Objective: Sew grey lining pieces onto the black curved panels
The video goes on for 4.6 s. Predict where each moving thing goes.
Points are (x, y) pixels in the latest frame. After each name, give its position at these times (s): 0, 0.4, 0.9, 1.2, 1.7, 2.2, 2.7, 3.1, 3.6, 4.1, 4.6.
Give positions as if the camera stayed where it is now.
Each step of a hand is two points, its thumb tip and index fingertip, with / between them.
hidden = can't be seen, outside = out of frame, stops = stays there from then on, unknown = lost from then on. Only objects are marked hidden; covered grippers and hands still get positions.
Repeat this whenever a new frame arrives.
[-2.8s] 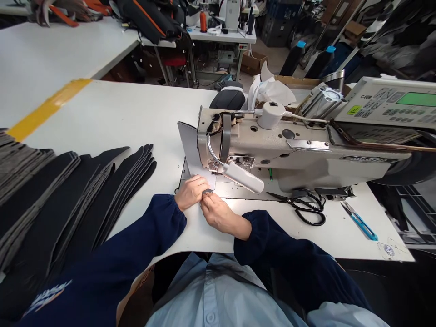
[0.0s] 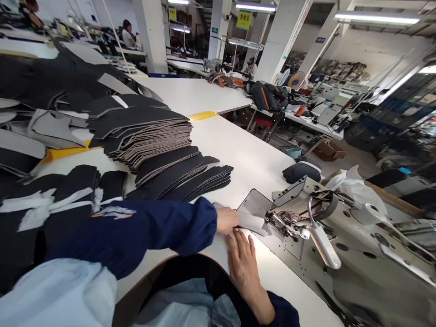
black curved panel with stitched grey lining: (244, 221) (203, 230) (213, 227) (215, 238) (213, 235) (217, 233) (224, 235) (224, 238) (241, 213) (250, 202) (252, 200)
narrow pointed grey lining piece: hidden hidden (173, 159) (218, 214) (227, 244) (229, 243) (236, 245) (239, 245) (239, 244) (250, 230) (259, 221)
right hand: (236, 252)/(227, 237) (225, 249)/(214, 245) (231, 248)/(222, 234) (230, 246)/(222, 236) (225, 256)/(221, 255) (231, 261)/(227, 261) (238, 263)/(232, 262) (241, 262)/(235, 260) (237, 270)/(231, 267) (248, 254)/(241, 253) (250, 244)/(245, 242)

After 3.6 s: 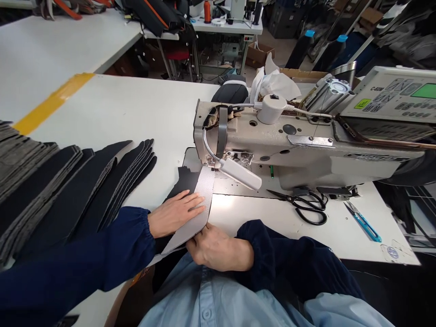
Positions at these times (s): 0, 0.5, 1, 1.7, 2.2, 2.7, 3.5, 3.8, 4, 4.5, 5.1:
black curved panel with stitched grey lining: (180, 189) (185, 170) (186, 166) (186, 157) (186, 154) (186, 152) (181, 145) (180, 152) (180, 148) (166, 153) hidden
narrow pointed grey lining piece: (194, 216) (202, 194) (204, 181) (205, 177) (203, 169) (199, 147) (185, 127) (183, 139) (185, 137) (174, 139) hidden
left hand: (190, 215)/(204, 210) (196, 194)/(208, 190) (194, 201)/(210, 193) (203, 185)/(207, 183) (203, 183)/(207, 182) (203, 182)/(206, 184) (205, 174)/(207, 175) (205, 174)/(208, 174) (204, 169)/(208, 168) (205, 153)/(203, 150) unknown
right hand: (197, 244)/(193, 244) (205, 219)/(201, 220) (205, 208)/(201, 208) (201, 200)/(199, 201) (201, 202)/(198, 204) (195, 206)/(198, 205) (201, 191)/(198, 186) (199, 193)/(200, 182) (200, 192)/(200, 183) (201, 203)/(190, 199) (160, 215)/(151, 211)

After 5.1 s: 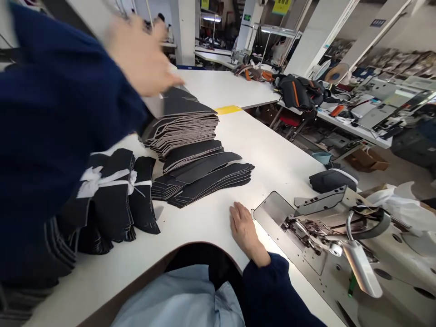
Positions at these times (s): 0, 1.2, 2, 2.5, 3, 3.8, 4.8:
black curved panel: (215, 180) (222, 175) (210, 185) (226, 231) (225, 232) (228, 232) (229, 234)
wide grey lining piece with black reverse: hidden (177, 108) (183, 102) (237, 175) (260, 214) (268, 217) (269, 214)
left hand: (202, 70)/(179, 80) (211, 193)/(219, 182) (191, 102)/(176, 104) (248, 174)/(257, 168) (249, 222)/(268, 223) (267, 225)/(277, 229) (274, 227)/(279, 227)
right hand: (233, 216)/(229, 208) (222, 190)/(222, 179) (225, 188)/(219, 183) (238, 232)/(240, 224) (240, 231)/(245, 224) (240, 232)/(247, 224) (245, 233)/(247, 219)

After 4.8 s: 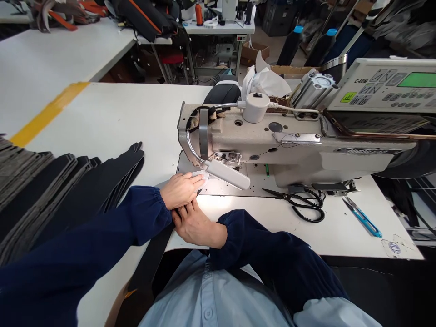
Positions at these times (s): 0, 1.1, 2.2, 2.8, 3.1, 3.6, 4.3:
black curved panel: (163, 238) (193, 228) (200, 202) (203, 200) (204, 199) (205, 202) (205, 186)
wide grey lining piece with black reverse: (185, 183) (178, 183) (184, 175) (189, 174) (189, 171) (190, 167) (188, 154)
left hand: (195, 190)/(203, 184) (196, 188)/(205, 177) (177, 198)/(190, 191) (190, 199)/(195, 199) (191, 200)/(202, 194) (192, 199)/(202, 201) (200, 183)/(204, 186)
right hand: (176, 221)/(171, 207) (193, 235)/(190, 216) (198, 225)/(198, 204) (203, 223)/(200, 221) (199, 231)/(194, 223) (190, 231)/(189, 216) (190, 209)/(192, 194)

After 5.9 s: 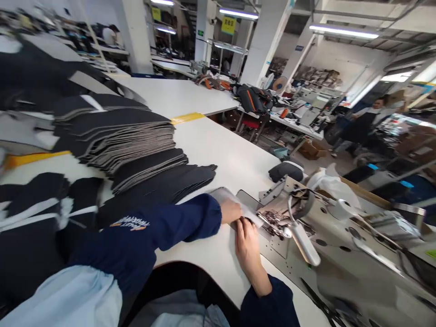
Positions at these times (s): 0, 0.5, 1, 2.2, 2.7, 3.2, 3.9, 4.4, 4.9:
black curved panel: (245, 221) (227, 222) (228, 220) hidden hidden hidden hidden hidden hidden
wide grey lining piece with black reverse: (228, 202) (194, 243) (188, 239) (200, 242) (209, 245) (209, 245) (231, 210) (235, 206) (239, 199)
narrow pointed grey lining piece: hidden (155, 163) (161, 164) (217, 251) (223, 254) (226, 253) (229, 241) (240, 230) (244, 224)
left hand: (234, 216)/(235, 217) (182, 175)/(179, 174) (168, 151)/(173, 144) (233, 229)/(240, 226) (242, 230)/(246, 229) (236, 227)/(244, 231) (230, 235)/(239, 236) (231, 236)/(242, 239) (239, 227)/(246, 229)
right hand: (239, 233)/(235, 219) (223, 250)/(210, 249) (217, 249)/(206, 234) (219, 262)/(217, 259) (226, 261)/(222, 262) (228, 258)/(222, 261) (225, 266)/(220, 258) (234, 258)/(229, 257) (234, 248)/(230, 243)

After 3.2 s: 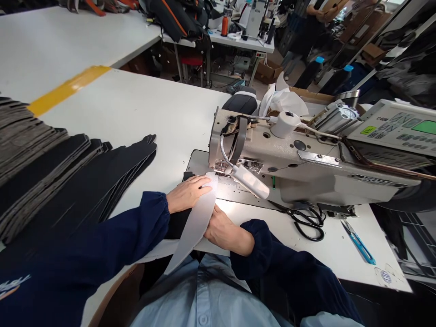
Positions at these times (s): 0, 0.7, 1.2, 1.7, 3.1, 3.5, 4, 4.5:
wide grey lining piece with black reverse: (177, 223) (187, 179) (190, 173) (193, 164) (192, 153) (190, 149) (188, 144) (187, 142)
narrow pointed grey lining piece: (198, 221) (198, 208) (205, 193) (208, 185) (206, 147) (201, 132) (195, 128) (198, 134)
left hand: (199, 193)/(209, 192) (197, 202)/(207, 197) (196, 204)/(209, 200) (204, 191)/(213, 187) (210, 188)/(208, 188) (206, 188)/(209, 188) (206, 180)/(209, 180) unknown
right hand: (202, 223)/(199, 226) (198, 234)/(192, 229) (206, 221)/(202, 222) (202, 213)/(199, 209) (200, 205)/(197, 202) (201, 202)/(197, 195) (200, 196)/(198, 186) (201, 194)/(201, 183)

